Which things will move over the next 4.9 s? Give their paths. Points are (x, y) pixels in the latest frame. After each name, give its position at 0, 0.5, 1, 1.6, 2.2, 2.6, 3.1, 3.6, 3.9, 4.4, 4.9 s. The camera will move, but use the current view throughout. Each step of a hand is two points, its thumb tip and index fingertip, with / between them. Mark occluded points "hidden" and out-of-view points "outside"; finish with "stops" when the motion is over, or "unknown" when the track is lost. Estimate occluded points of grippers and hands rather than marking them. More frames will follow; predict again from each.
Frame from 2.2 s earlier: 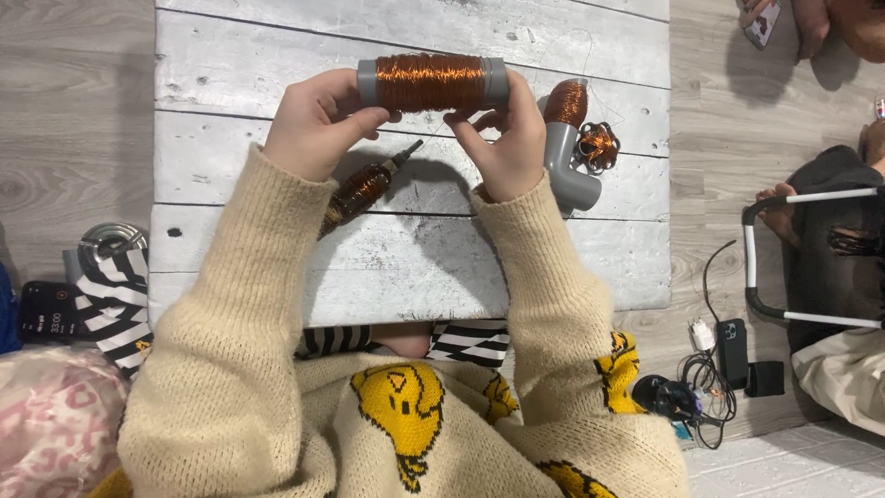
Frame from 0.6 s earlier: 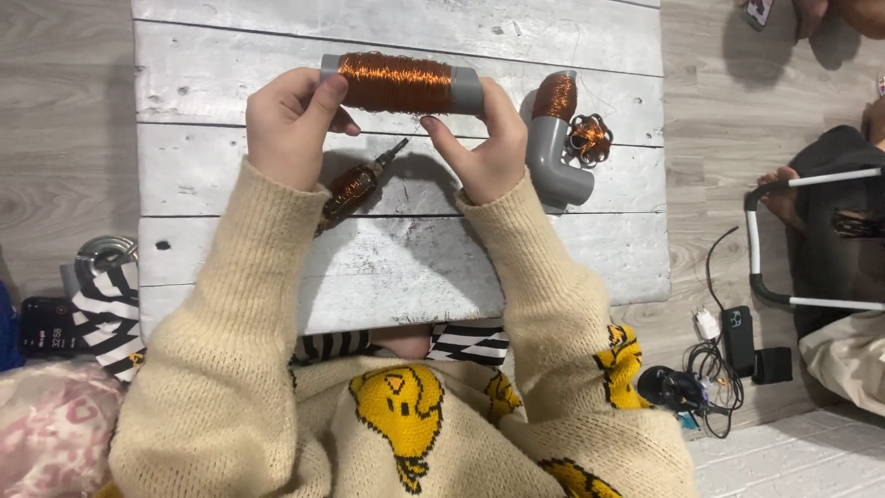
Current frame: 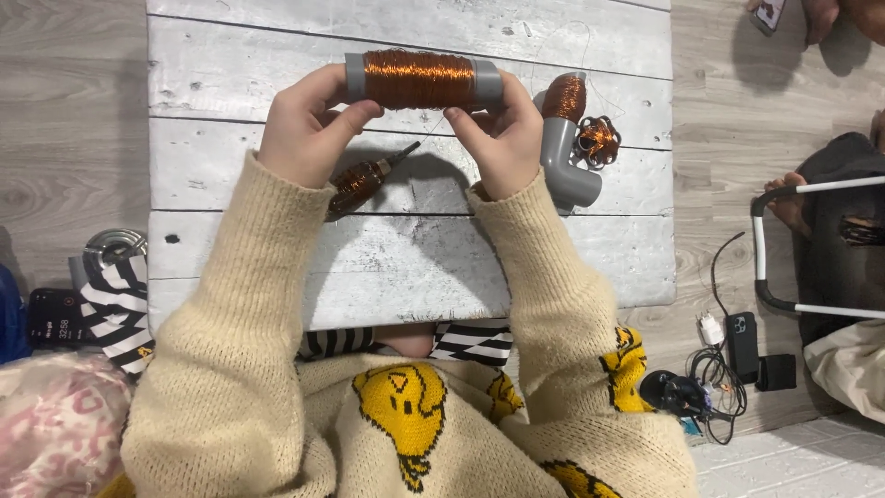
straight gray pipe spool wound with copper wire: (422, 80) (411, 81) (425, 80) (406, 79) (418, 80) (414, 76) (419, 78) (412, 72) (404, 71) (402, 77) (395, 78)
left hand: (373, 109)/(379, 76) (365, 88)/(362, 75) (379, 108)/(377, 72) (359, 81)/(355, 77) (375, 103)/(370, 73) (372, 95)/(363, 75) (375, 101)/(365, 83) (371, 92)/(357, 75) (361, 81)/(345, 67) (364, 88)/(353, 71) (342, 62)/(339, 69)
right hand: (448, 115)/(468, 74) (434, 129)/(462, 83) (441, 118)/(472, 79) (438, 126)/(456, 90) (462, 106)/(472, 90) (425, 125)/(466, 77) (440, 115)/(471, 75) (437, 122)/(461, 70) (429, 120)/(456, 75) (445, 111)/(448, 85) (439, 117)/(447, 87)

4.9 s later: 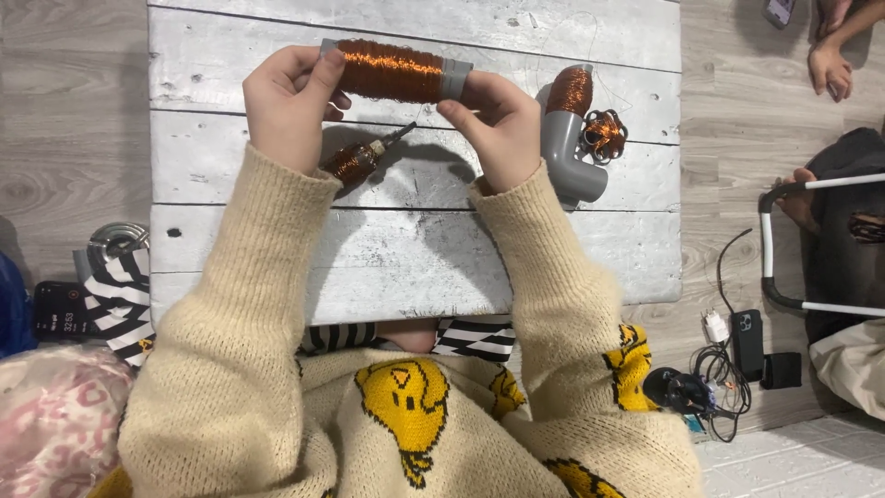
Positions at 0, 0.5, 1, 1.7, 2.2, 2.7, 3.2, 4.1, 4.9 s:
motor armature with copper windings and metal shaft: (351, 165) (351, 165) (351, 165) (351, 165) (351, 165) (343, 131) (341, 100) (332, 61) (337, 40)
left hand: (342, 56)/(339, 63) (372, 89)/(365, 58) (361, 78)/(356, 62) (365, 76)/(358, 65) (358, 67)/(355, 67) (361, 75)/(357, 70) (362, 87)/(360, 72) (359, 78)/(353, 65) (353, 82)/(353, 62)
right hand: (440, 111)/(449, 81) (458, 94)/(466, 74) (446, 104)/(458, 81) (450, 100)/(469, 75) (444, 109)/(464, 75) (443, 112)/(464, 65) (450, 111)/(469, 71) (450, 109)/(463, 89) (454, 101)/(467, 80)

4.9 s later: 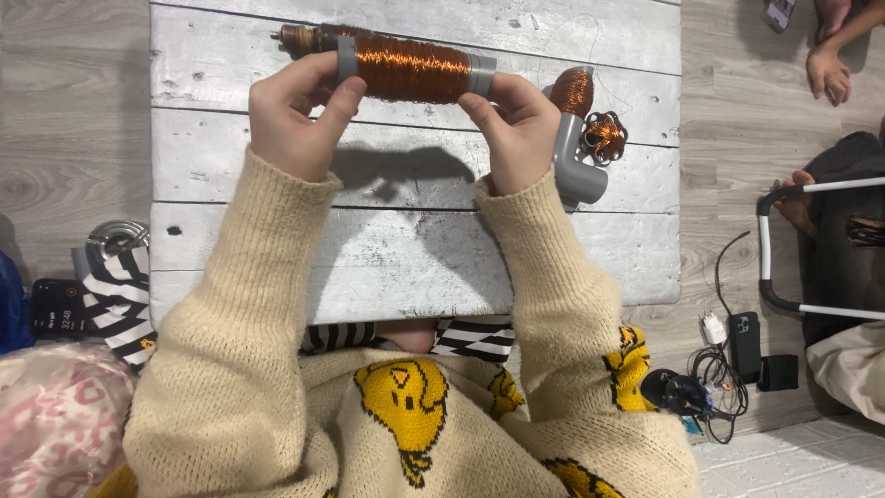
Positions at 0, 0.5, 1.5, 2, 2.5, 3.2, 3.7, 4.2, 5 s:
straight gray pipe spool wound with copper wire: (415, 71) (412, 71) (422, 85) (447, 90) (429, 149) (441, 101) (423, 78) stops
motor armature with copper windings and metal shaft: (346, 39) (345, 15) (350, 23) (350, 23) (358, 25) stops
left hand: (360, 81)/(360, 61) (365, 76)/(364, 66) (390, 106)/(379, 81) (358, 77)/(356, 37) (335, 77)/(340, 19) (399, 119)/(383, 111) (367, 88)/(356, 108) (384, 97)/(368, 101) (381, 90)/(371, 90)
right hand: (460, 102)/(473, 80) (458, 104)/(469, 81) (484, 82)/(477, 96) (510, 70)/(499, 106) (466, 101)/(462, 117) (506, 69)/(510, 113) (459, 112)/(471, 77) (467, 101)/(468, 79) (469, 101)/(467, 89)

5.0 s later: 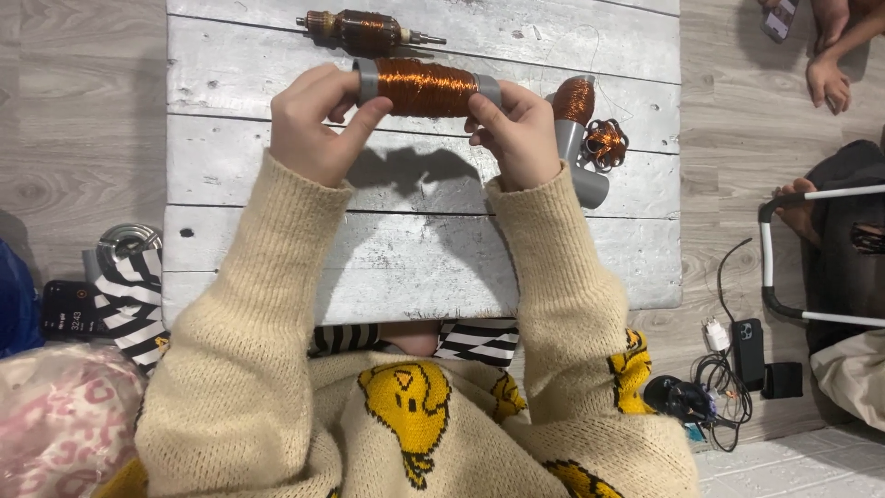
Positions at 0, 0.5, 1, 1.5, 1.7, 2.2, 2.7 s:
left hand: (389, 93)/(378, 92) (377, 78)/(370, 101) (365, 70)/(345, 120) (373, 85)/(346, 131) (356, 71)/(340, 120) (366, 82)/(348, 126) (379, 92)/(351, 139)
right hand: (472, 104)/(471, 93) (462, 112)/(472, 83) (456, 121)/(467, 87) (463, 108)/(468, 92) (449, 123)/(462, 95) (459, 116)/(467, 89) (470, 97)/(471, 94)

